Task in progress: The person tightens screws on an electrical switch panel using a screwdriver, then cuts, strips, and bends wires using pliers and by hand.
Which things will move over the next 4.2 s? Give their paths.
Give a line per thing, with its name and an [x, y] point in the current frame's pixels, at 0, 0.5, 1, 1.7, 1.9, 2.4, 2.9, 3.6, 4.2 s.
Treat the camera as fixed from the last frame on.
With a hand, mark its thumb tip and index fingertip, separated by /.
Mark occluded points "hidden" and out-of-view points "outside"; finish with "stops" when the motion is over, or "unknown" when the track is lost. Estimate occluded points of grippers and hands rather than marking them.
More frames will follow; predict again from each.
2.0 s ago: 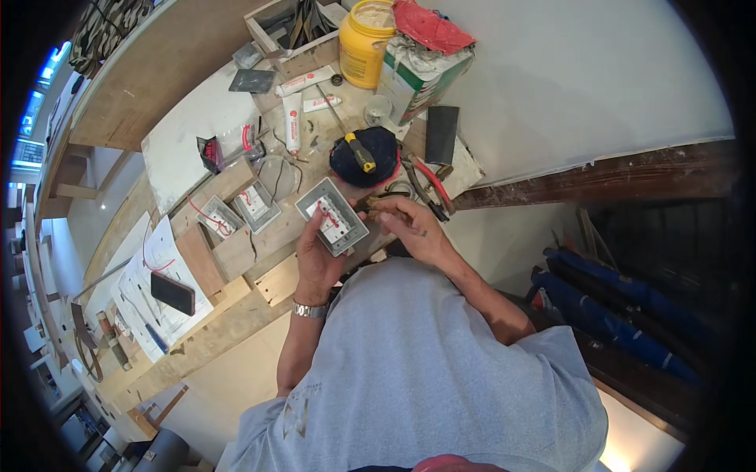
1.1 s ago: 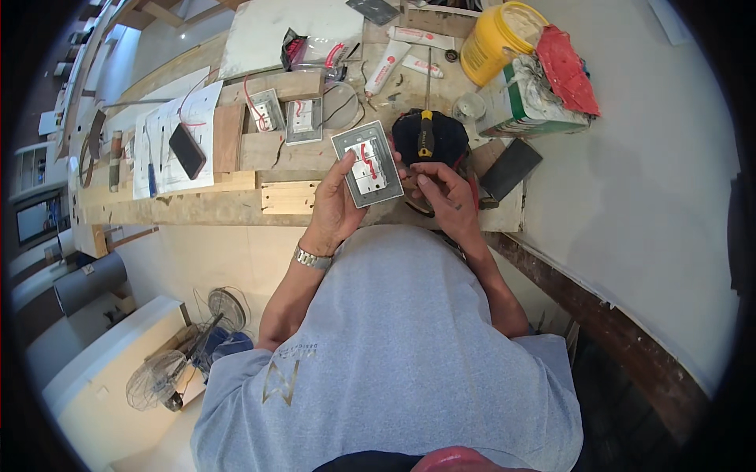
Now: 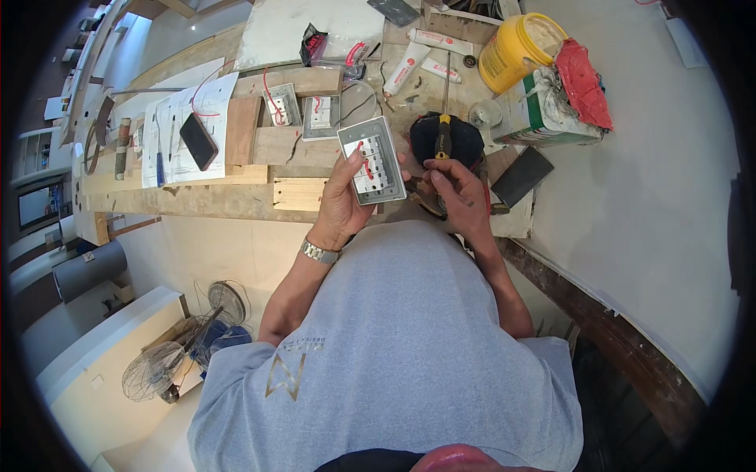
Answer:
grey switch panel with red jumper wires: [372, 162] [371, 160] [379, 163] [383, 166] [382, 169] [383, 174] [382, 171] [327, 163] [328, 165]
long screwdriver with yellow and black handle: [445, 113] [445, 113] [445, 113] [445, 113] [445, 113] [445, 113] [447, 112] [457, 187] [453, 189]
left hand: [353, 153]/[379, 138] [371, 154]/[382, 136] [371, 152]/[389, 137] [370, 147]/[388, 131] [367, 151]/[387, 137] [367, 150]/[390, 141] [358, 151]/[392, 144] [297, 146]/[338, 138] [293, 147]/[335, 139]
right hand: [435, 173]/[428, 166] [435, 175]/[427, 167] [434, 179]/[428, 170] [406, 167]/[412, 157] [402, 171]/[408, 162] [401, 178]/[405, 166] [433, 140]/[450, 122] [522, 224]/[514, 201] [516, 221]/[505, 204]

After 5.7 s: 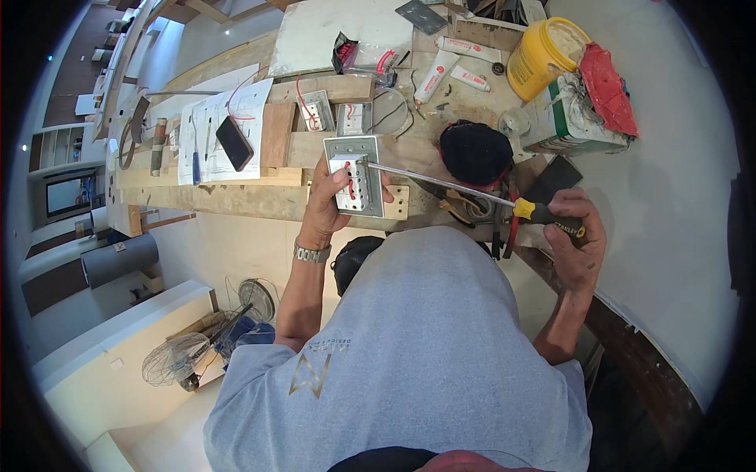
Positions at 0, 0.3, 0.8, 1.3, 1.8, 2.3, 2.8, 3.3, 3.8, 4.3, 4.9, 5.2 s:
grey switch panel with red jumper wires: [354, 177] [357, 183] [360, 186] [365, 187] [366, 186] [374, 185] [376, 180] [376, 181] [368, 176] [367, 178] [382, 179] [381, 181]
long screwdriver with yellow and black handle: [490, 198] [490, 204] [497, 195] [501, 191] [500, 191] [504, 191] [508, 186] [513, 187] [503, 185] [501, 189] [511, 185] [510, 187]
left hand: [344, 173]/[368, 149] [348, 179]/[371, 157] [345, 177]/[373, 159] [353, 175]/[378, 158] [354, 173]/[378, 157] [361, 172]/[383, 156] [362, 166]/[388, 154] [365, 168]/[387, 154] [351, 160]/[381, 153] [348, 168]/[380, 159] [372, 169]/[394, 156] [374, 174]/[394, 160]
right hand: [550, 228]/[555, 207] [564, 218]/[563, 196] [558, 220]/[572, 198] [566, 207]/[571, 191] [569, 203]/[569, 184] [572, 203]/[576, 181] [569, 204]/[578, 187] [577, 215]/[592, 188] [575, 196]/[572, 188] [569, 206]/[579, 184] [591, 192]/[591, 169] [595, 193]/[588, 175]

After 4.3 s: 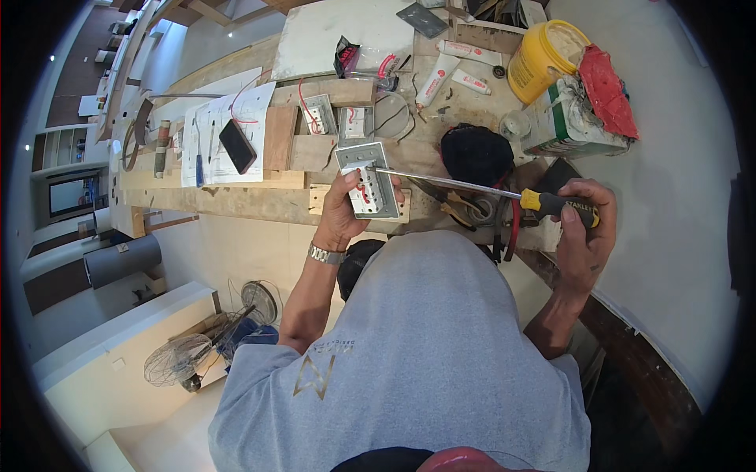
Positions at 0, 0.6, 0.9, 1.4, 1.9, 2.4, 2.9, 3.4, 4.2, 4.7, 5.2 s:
grey switch panel with red jumper wires: [367, 182] [382, 182] [382, 184] [382, 179] [380, 185] [376, 185] [381, 190] [387, 191] [384, 195] [379, 187] [398, 183]
long screwdriver with yellow and black handle: [500, 192] [510, 188] [509, 190] [513, 190] [509, 191] [500, 189] [499, 191] [503, 190] [512, 190] [518, 189] [529, 198]
left hand: [349, 172]/[381, 163] [372, 173]/[394, 160] [374, 178]/[394, 164] [376, 175]/[395, 160] [371, 181]/[391, 167] [367, 178]/[387, 168] [372, 182]/[394, 175] [375, 180]/[400, 178] [368, 177]/[390, 179] [363, 169]/[379, 163] [386, 170]/[409, 168]
right hand: [568, 209]/[578, 186] [590, 195]/[590, 171] [594, 195]/[587, 177] [594, 196]/[590, 180] [576, 201]/[580, 180] [566, 195]/[567, 178] [564, 198]/[565, 174] [569, 200]/[571, 173] [555, 193]/[565, 166] [553, 178]/[570, 162] [585, 207]/[595, 183]

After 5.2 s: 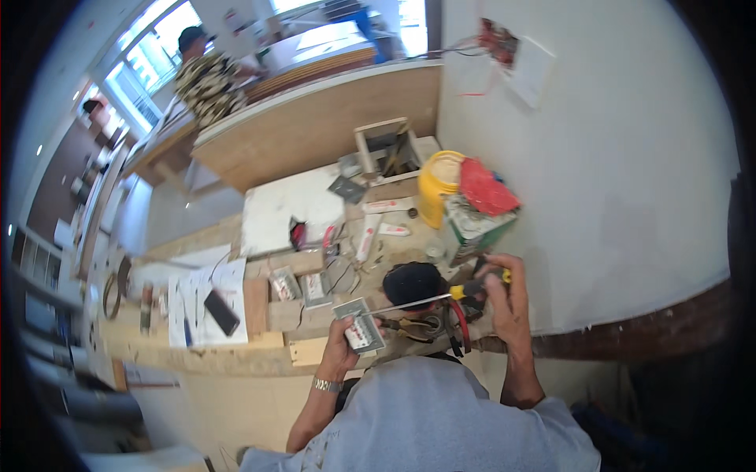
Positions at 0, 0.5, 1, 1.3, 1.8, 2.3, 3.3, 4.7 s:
grey switch panel with red jumper wires: [359, 327] [353, 331] [346, 322] [344, 320] [343, 322] [347, 322] [351, 330] [350, 322]
long screwdriver with yellow and black handle: [445, 296] [424, 297] [418, 290] [413, 284] [417, 284] [423, 287] [434, 298] [403, 272]
left hand: [348, 319]/[365, 314] [340, 322]/[363, 318] [329, 312]/[353, 305] [326, 311]/[350, 303] [325, 313]/[350, 306] [329, 319]/[351, 306] [335, 321]/[355, 314] [334, 312]/[354, 306]
right hand: [487, 280]/[488, 261] [489, 272]/[485, 261] [482, 274]/[498, 241] [476, 272]/[494, 235] [480, 259]/[489, 236] [484, 265]/[489, 239] [479, 291]/[480, 273] [431, 291]/[432, 286]

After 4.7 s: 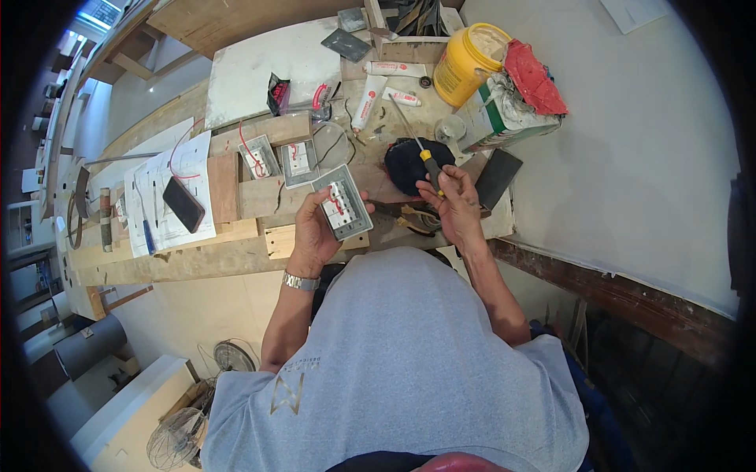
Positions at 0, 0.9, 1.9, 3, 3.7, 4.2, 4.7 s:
grey switch panel with red jumper wires: [343, 203] [356, 213] [363, 183] [370, 180] [377, 190] [382, 196] [382, 195]
left hand: [323, 189]/[349, 181] [336, 199]/[360, 185] [340, 173]/[370, 153] [361, 165]/[380, 151] [359, 169]/[378, 167] [361, 171]/[389, 171] [365, 170]/[394, 171]
right hand: [444, 175]/[443, 168] [421, 183]/[425, 165] [421, 218]/[418, 209] [424, 207]/[423, 196] [391, 188]/[399, 179] [398, 187]/[402, 182] [395, 196]/[401, 179]

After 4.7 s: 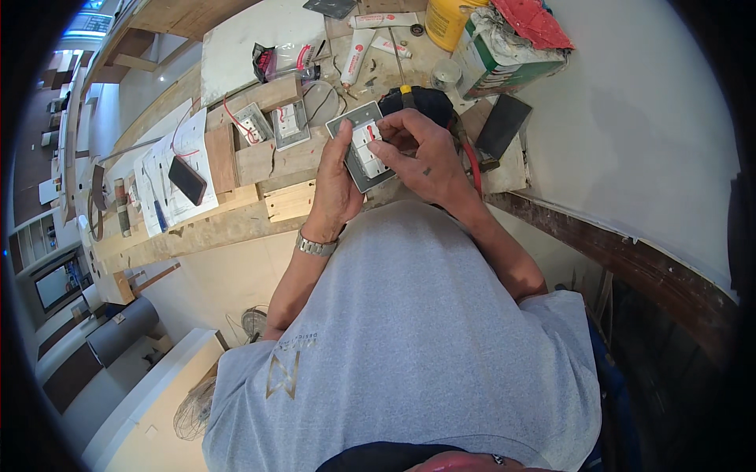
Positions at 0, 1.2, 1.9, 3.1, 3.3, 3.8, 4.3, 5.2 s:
grey switch panel with red jumper wires: [365, 146] [369, 157] [359, 157] [346, 163] [343, 163] [342, 161] [338, 164] [346, 164]
left hand: [342, 122]/[377, 121] [356, 140]/[385, 130] [335, 143]/[371, 125] [331, 136]/[342, 121] [336, 134]/[340, 116] [337, 134]/[337, 119] [338, 139]/[336, 123] [335, 146]/[343, 132]
right hand: [374, 145]/[383, 127] [432, 114]/[429, 117] [438, 139]/[436, 141] [374, 145]/[361, 133] [371, 150]/[359, 140] [369, 150]/[360, 141] [366, 149]/[357, 144] [365, 160]/[364, 150]

